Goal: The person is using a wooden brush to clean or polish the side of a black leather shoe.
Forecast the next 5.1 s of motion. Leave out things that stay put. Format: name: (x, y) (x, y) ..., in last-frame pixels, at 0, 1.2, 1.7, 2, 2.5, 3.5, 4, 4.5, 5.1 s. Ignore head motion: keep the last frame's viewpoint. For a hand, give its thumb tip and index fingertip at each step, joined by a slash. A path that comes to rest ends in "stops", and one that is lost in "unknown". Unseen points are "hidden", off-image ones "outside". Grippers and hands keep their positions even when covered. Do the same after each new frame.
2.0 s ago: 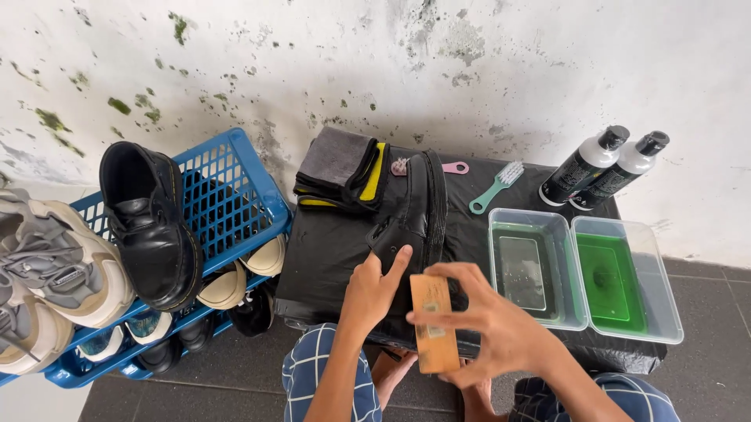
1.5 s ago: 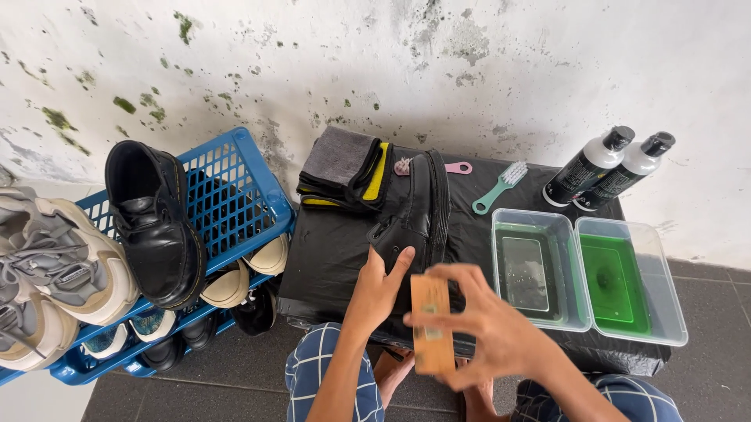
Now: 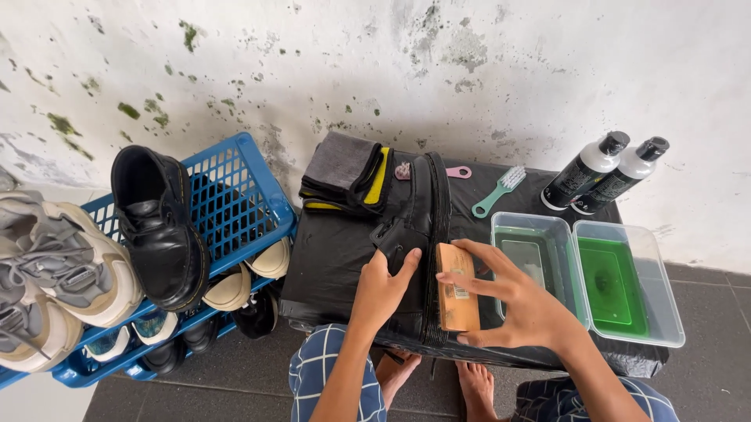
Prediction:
wooden shoe brush: (458, 287) (451, 308) (451, 307) (450, 305) (447, 302) (449, 270) (447, 273) (451, 271) (451, 278)
left hand: (418, 251)/(409, 262) (391, 243)/(388, 281) (381, 269)/(369, 257) (376, 273)/(370, 257) (376, 260)/(376, 260) (389, 236)/(396, 220) (393, 242)/(393, 222) (387, 248)/(394, 220) (384, 249)/(394, 225)
right hand: (459, 337)/(440, 279) (452, 359)/(432, 285) (455, 359)/(433, 284) (448, 358)/(433, 281) (445, 354)/(430, 278) (447, 322)/(438, 251) (447, 330)/(436, 257) (449, 328)/(439, 255) (446, 328)/(431, 259)

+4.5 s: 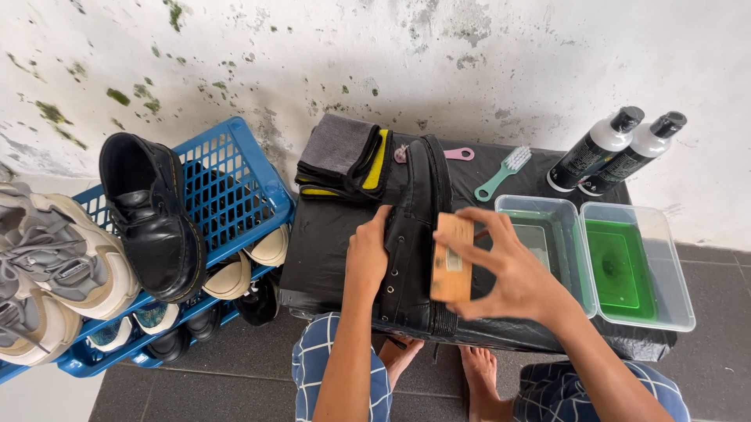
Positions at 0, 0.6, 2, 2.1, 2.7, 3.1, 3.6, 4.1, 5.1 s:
wooden shoe brush: (453, 258) (452, 265) (453, 267) (456, 240) (461, 250) (448, 180) (452, 263) (454, 265) (447, 262)
right hand: (451, 316)/(440, 241) (448, 316)/(432, 246) (451, 322)/(437, 252) (450, 295)/(443, 226) (464, 304)/(443, 236) (443, 226)/(436, 156) (449, 320)/(428, 256) (446, 326)/(426, 255) (442, 318)/(417, 251)

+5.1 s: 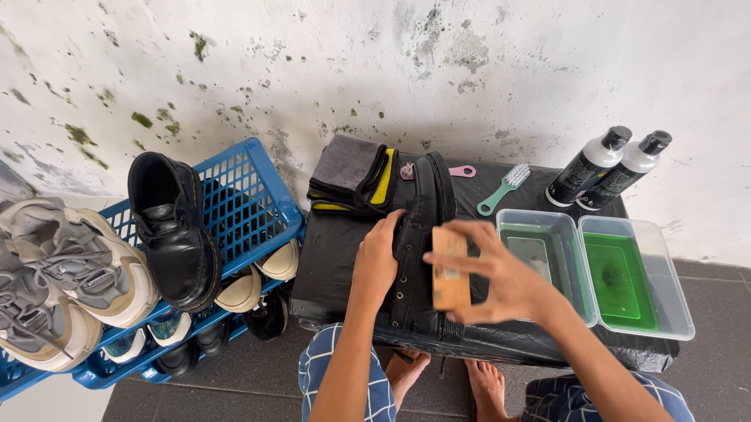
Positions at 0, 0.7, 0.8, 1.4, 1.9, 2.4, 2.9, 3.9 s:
wooden shoe brush: (451, 268) (456, 298) (455, 299) (451, 199) (451, 209) (453, 305) (454, 202) (460, 257)
left hand: (395, 242)/(404, 213) (401, 238)/(412, 196) (405, 239)/(412, 196) (408, 236)/(415, 196) (411, 232)/(413, 195) (412, 230)/(411, 198) (411, 232)/(411, 202) (418, 233)/(413, 199)
right hand: (447, 322)/(423, 258) (454, 348)/(426, 290) (452, 348)/(424, 291) (442, 244)/(429, 189) (442, 256)/(434, 207) (451, 357)/(425, 302) (448, 248)/(434, 197) (458, 306)/(441, 249)

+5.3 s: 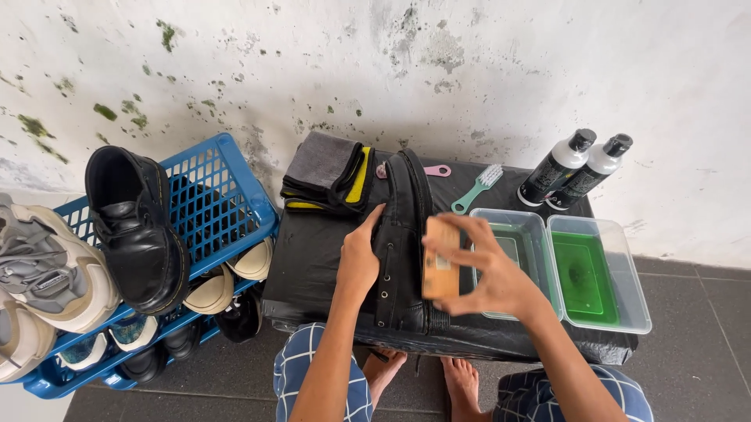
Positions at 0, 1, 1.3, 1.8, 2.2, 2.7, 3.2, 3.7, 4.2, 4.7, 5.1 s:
wooden shoe brush: (441, 258) (444, 264) (444, 272) (444, 259) (438, 291) (432, 274) (431, 258) (431, 266) (430, 283) (430, 272) (437, 262)
left hand: (388, 240)/(383, 205) (385, 242)/(386, 209) (388, 238)/(385, 208) (389, 235)/(382, 205) (372, 238)/(385, 201) (379, 238)/(388, 204) (386, 236)/(387, 204) (381, 237)/(388, 203) (375, 240)/(385, 212) (384, 242)/(382, 217) (388, 238)/(386, 198)
right hand: (436, 310)/(427, 250) (442, 319)/(422, 251) (440, 325)/(422, 259) (437, 312)/(424, 248) (438, 342)/(412, 279) (420, 325)/(410, 259) (420, 312)/(411, 244) (417, 315)/(409, 247) (419, 331)/(405, 267) (418, 327)/(410, 263) (425, 306)/(417, 248)

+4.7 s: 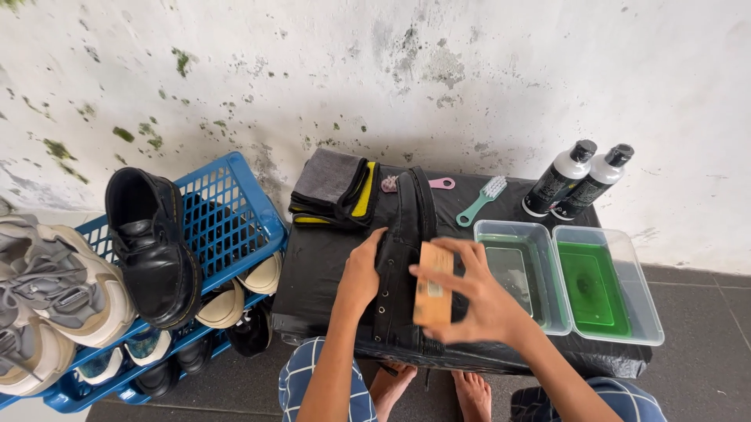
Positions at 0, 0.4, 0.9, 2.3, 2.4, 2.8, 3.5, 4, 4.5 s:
wooden shoe brush: (434, 285) (441, 275) (441, 285) (446, 286) (443, 300) (445, 300) (434, 315) (437, 298) (436, 297)
left hand: (388, 256)/(386, 230) (392, 251)/(389, 212) (382, 255)/(390, 219) (386, 255)/(388, 226) (384, 255)/(387, 225) (384, 258)/(387, 225) (381, 258)/(388, 227) stops
right hand: (423, 340)/(414, 276) (429, 319)/(420, 261) (429, 335)/(419, 275) (439, 338)/(426, 276) (438, 352)/(418, 294) (438, 348)/(420, 291) (427, 367)/(407, 309) (422, 352)/(416, 286) (422, 354)/(416, 286)

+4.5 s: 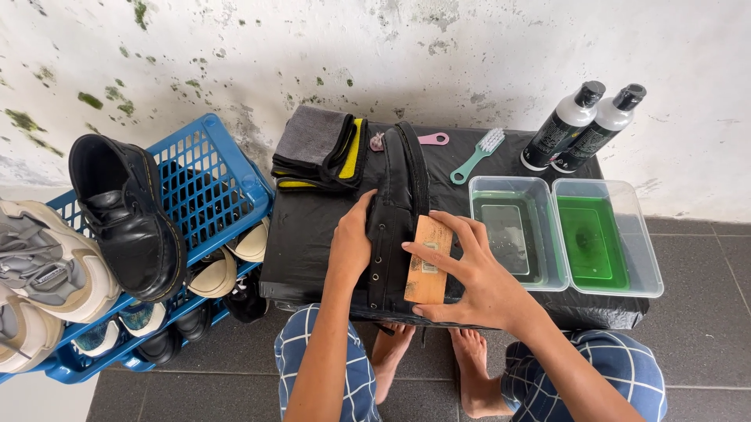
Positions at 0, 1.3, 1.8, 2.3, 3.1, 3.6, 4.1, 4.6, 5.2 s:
wooden shoe brush: (428, 260) (425, 260) (424, 260) (420, 256) (424, 240) (418, 240) (420, 226) (422, 223) (421, 232)
right hand: (414, 319)/(406, 249) (412, 319)/(400, 250) (410, 320)/(399, 249) (413, 313)/(394, 246) (421, 299)/(400, 230) (423, 293)/(390, 232) (412, 280)/(392, 217) (411, 273)/(395, 214) (411, 283)/(393, 226)

